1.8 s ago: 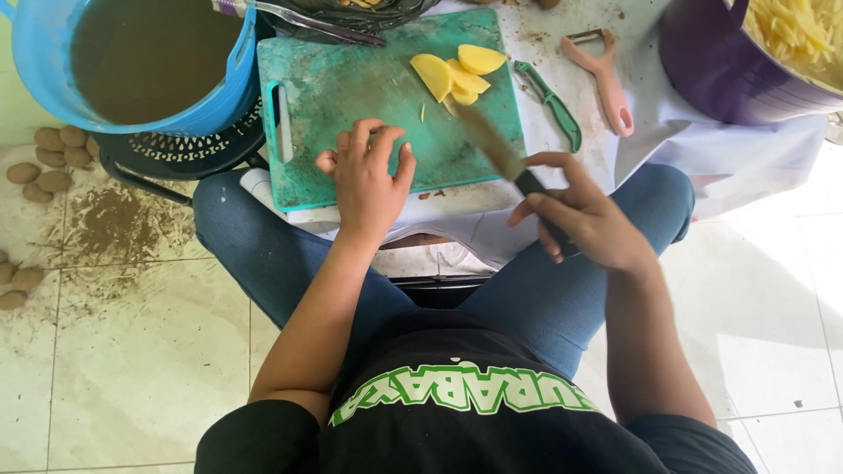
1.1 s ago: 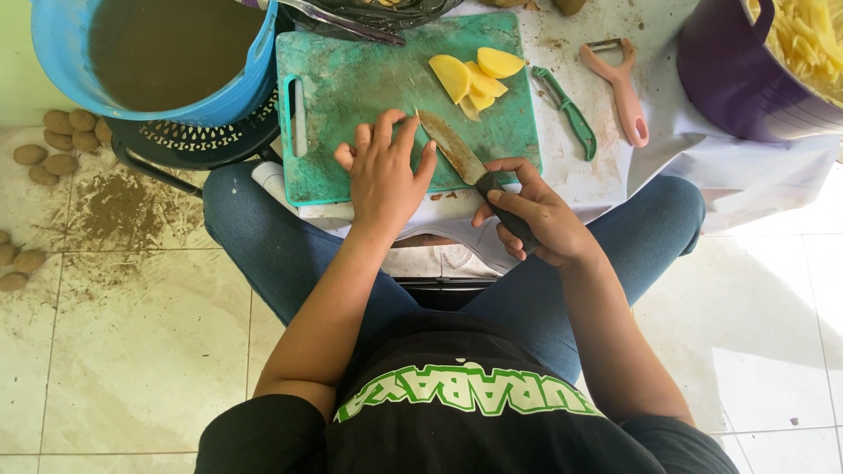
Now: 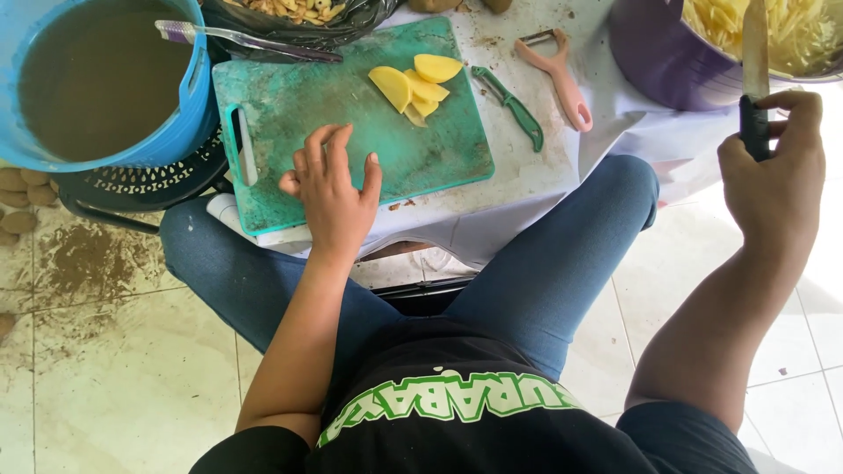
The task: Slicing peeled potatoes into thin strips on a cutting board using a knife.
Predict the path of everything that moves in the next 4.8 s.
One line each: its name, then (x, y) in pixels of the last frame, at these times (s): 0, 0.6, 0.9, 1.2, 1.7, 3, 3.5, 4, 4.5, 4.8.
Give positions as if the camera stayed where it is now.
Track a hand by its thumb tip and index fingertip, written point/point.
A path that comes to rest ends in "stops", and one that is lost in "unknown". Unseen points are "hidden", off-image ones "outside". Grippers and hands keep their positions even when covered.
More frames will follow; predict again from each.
black-handled kitchen knife: (755, 82) (468, 168) (443, 162) (417, 168) (447, 196) (432, 205) (422, 193) (448, 159) (435, 193) (439, 202)
thin potato slice: (390, 87) (390, 87) (384, 92) (348, 112) (366, 151) (384, 163) (308, 147) (375, 150) (375, 160) (379, 154)
half-moon potato slice: hidden hidden hidden hidden hidden hidden (366, 153) (425, 112) stops
left hand: (373, 157)/(352, 128) (368, 159)/(348, 133) (367, 157)/(347, 132) (359, 155)/(338, 132) (355, 156)/(353, 140) (380, 173)/(400, 145) (308, 151)/(294, 137) (367, 154)/(363, 144) (358, 154)/(338, 133) (364, 156)/(345, 115)
right hand: (737, 154)/(778, 98) (494, 198)/(487, 165) (462, 194)/(462, 163) (443, 204)/(439, 169) (485, 230)/(471, 201) (462, 229)/(447, 199) (452, 222)/(444, 190) (471, 191)/(468, 165) (457, 221)/(455, 197) (461, 233)/(458, 206)

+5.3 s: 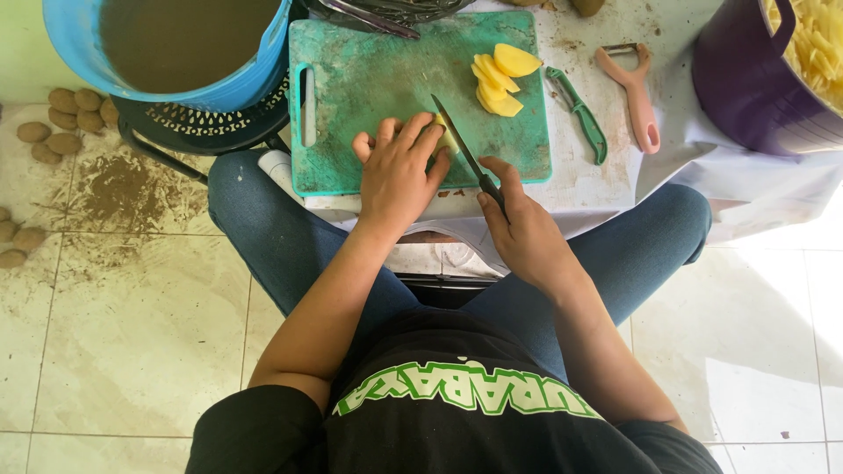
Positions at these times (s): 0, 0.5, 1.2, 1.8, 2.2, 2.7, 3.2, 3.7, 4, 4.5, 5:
black-handled kitchen knife: (476, 166) (462, 147) (475, 164) (498, 193) (477, 165) (487, 177) (477, 159) (474, 158) (466, 150) (493, 184) (474, 166)
right hand: (485, 197)/(484, 161) (480, 186)/(466, 149) (494, 203)/(481, 164) (502, 210)/(488, 174) (493, 200)/(481, 163) (506, 214)/(494, 179) (494, 194)/(482, 156) (488, 190)/(473, 151) (481, 188)/(467, 151) (511, 217)/(497, 183) (488, 199)/(475, 163)

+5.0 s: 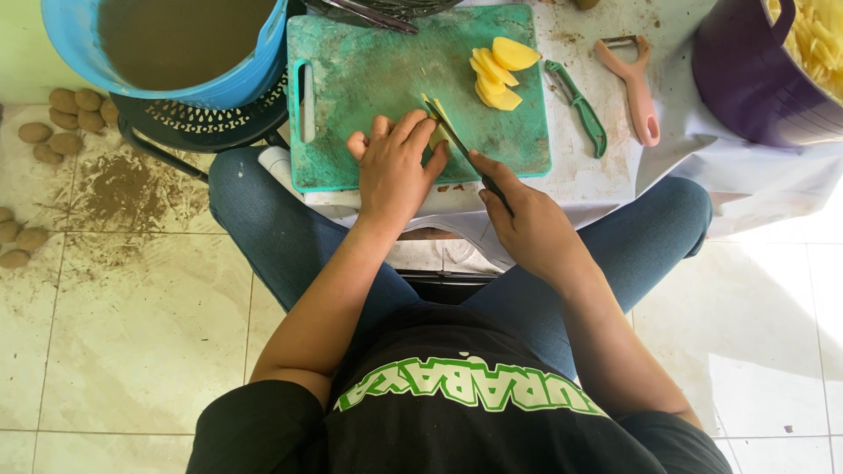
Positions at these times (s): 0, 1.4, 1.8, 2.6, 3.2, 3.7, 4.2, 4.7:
black-handled kitchen knife: (472, 159) (456, 145) (490, 180) (465, 154) (489, 178) (468, 157) (496, 191) (472, 166)
right hand: (486, 193)/(472, 156) (473, 184)/(461, 146) (507, 215)/(497, 180) (480, 188)/(467, 153) (505, 210)/(495, 178) (485, 187)/(471, 153) (516, 227)/(501, 192) (490, 203)/(478, 167)

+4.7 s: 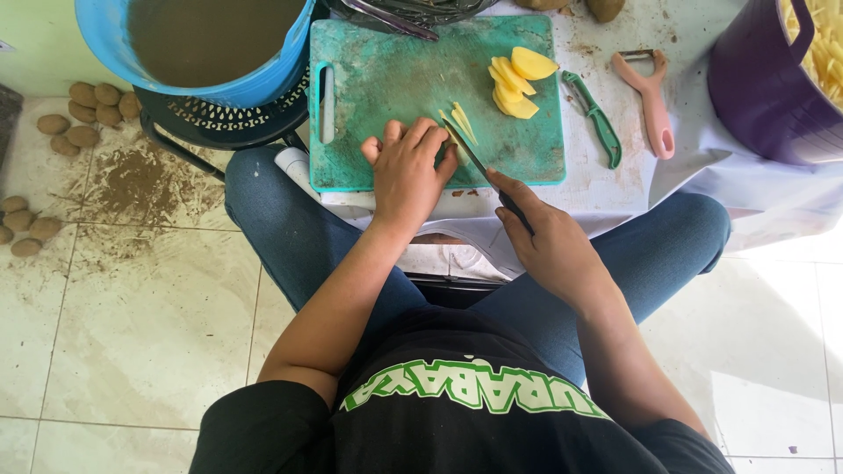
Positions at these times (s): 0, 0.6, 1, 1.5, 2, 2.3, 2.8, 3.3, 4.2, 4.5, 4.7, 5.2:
black-handled kitchen knife: (487, 174) (505, 194) (490, 176) (493, 182) (491, 177) (475, 164) (505, 192) (486, 179) (492, 182) (474, 163) (494, 188) (487, 180)
right hand: (504, 210)/(493, 175) (526, 230)/(512, 197) (503, 207)/(491, 172) (507, 217)/(495, 182) (503, 210)/(492, 176) (491, 201)/(480, 167) (522, 227)/(511, 195) (498, 210)/(487, 175) (506, 214)/(491, 176) (487, 201)/(476, 165) (511, 228)/(498, 193) (497, 214)/(485, 177)

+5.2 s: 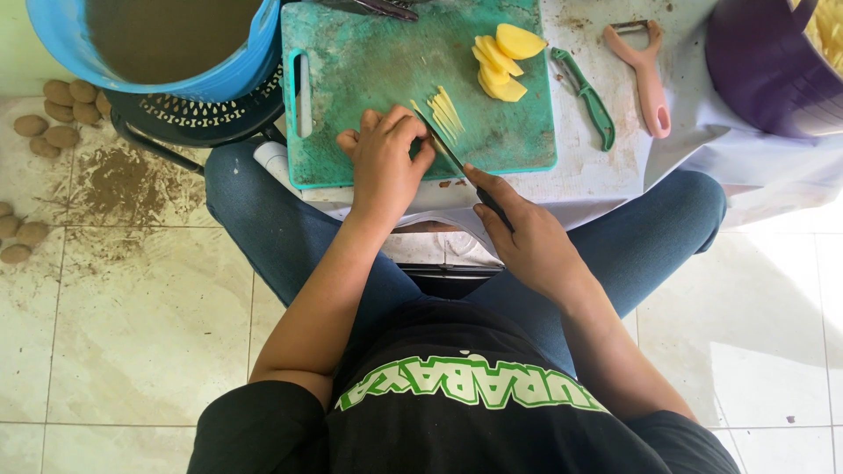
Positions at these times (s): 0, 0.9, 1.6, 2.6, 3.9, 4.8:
black-handled kitchen knife: (466, 171) (462, 174) (465, 178) (474, 174) (541, 179) (506, 175)
left hand: (428, 145)/(423, 140) (426, 147)/(423, 142) (428, 149)/(423, 146) (410, 125)/(412, 127) (438, 150)/(431, 149) (436, 148)/(433, 135)
right hand: (478, 206)/(465, 168) (476, 210)/(462, 173) (478, 213)/(467, 175) (484, 212)/(476, 172) (575, 203)/(555, 169) (531, 188)/(516, 167)

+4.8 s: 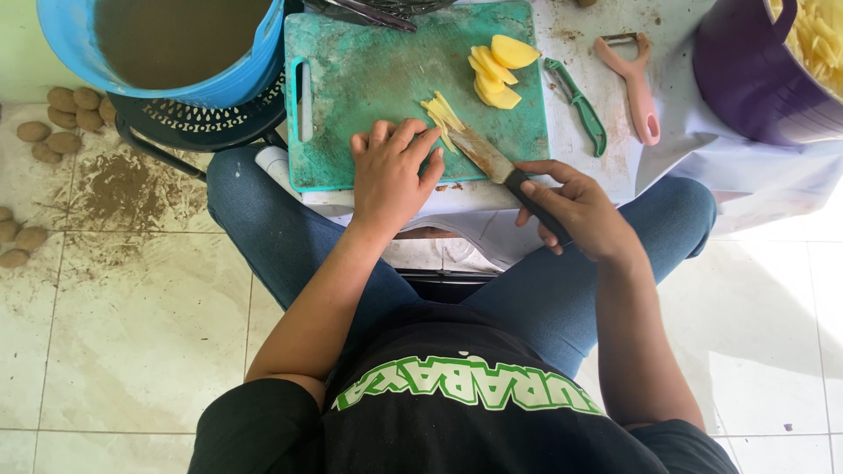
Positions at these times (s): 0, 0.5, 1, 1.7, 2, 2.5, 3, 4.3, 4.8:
black-handled kitchen knife: (508, 175) (553, 144) outside (574, 128) (518, 120) (545, 163) (546, 165) (721, 85) outside
bunch of thin potato strips: (441, 118) (492, 52) outside hidden hidden hidden hidden hidden hidden
few loose potato strips: hidden (461, 96) (461, 96) (461, 96) (457, 94) (451, 139) (465, 138) (711, 31) hidden
left hand: (439, 146)/(436, 134) (430, 139)/(427, 116) (433, 143)/(430, 118) (446, 155)/(445, 143) (446, 150)/(439, 143) (435, 154)/(443, 120) (431, 149)/(432, 116) (425, 142)/(412, 108) (426, 141)/(413, 107)
right hand: (533, 188)/(518, 167) (590, 168)/(581, 138) outside (606, 174)/(603, 129) (551, 147)/(536, 120) (590, 177)/(563, 167) (591, 177)/(565, 166) (745, 127)/(750, 92) (831, 143)/outside

